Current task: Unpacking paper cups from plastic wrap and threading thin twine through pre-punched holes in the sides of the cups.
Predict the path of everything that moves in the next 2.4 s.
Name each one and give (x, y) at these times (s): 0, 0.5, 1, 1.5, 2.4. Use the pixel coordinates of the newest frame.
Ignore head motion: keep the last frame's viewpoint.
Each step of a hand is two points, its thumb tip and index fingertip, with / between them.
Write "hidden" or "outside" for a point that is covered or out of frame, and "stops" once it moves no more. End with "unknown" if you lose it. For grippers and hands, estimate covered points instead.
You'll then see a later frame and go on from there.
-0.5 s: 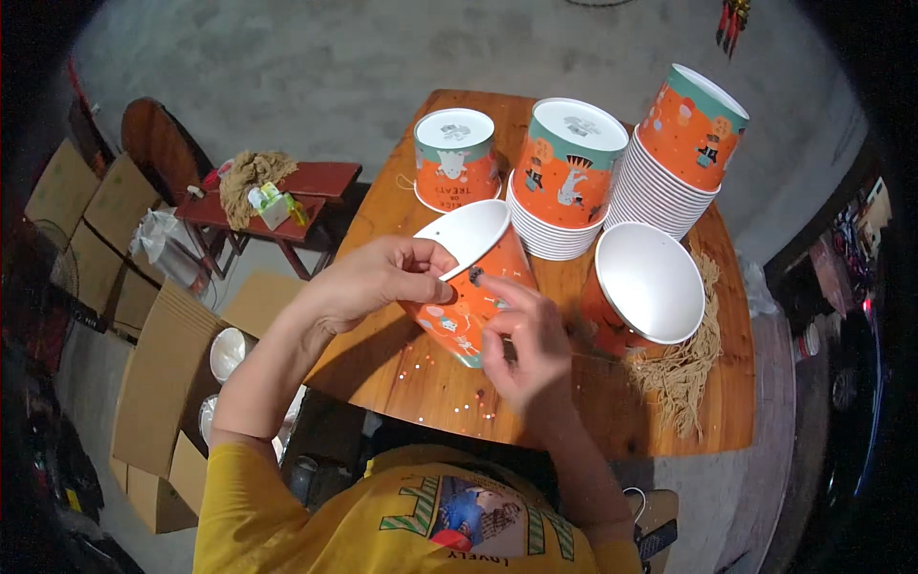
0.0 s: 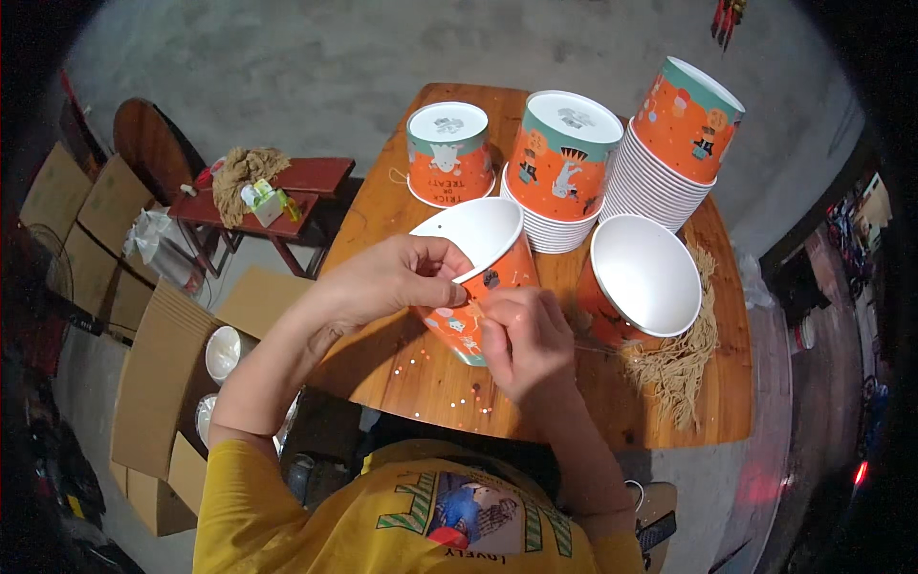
orange Halloween paper cup: (476, 277) (485, 281) (488, 284) (484, 283) (449, 280)
thin twine strand: (478, 307) (487, 299) (506, 307) (509, 310) (509, 322)
left hand: (462, 295)/(468, 280) (470, 304)/(478, 291) (481, 308)/(494, 292) (490, 322)/(509, 294) (503, 302)/(494, 311)
right hand: (489, 324)/(497, 312) (496, 327)/(504, 319) (512, 328)/(521, 322) (518, 327)/(533, 326) (527, 326)/(534, 323)

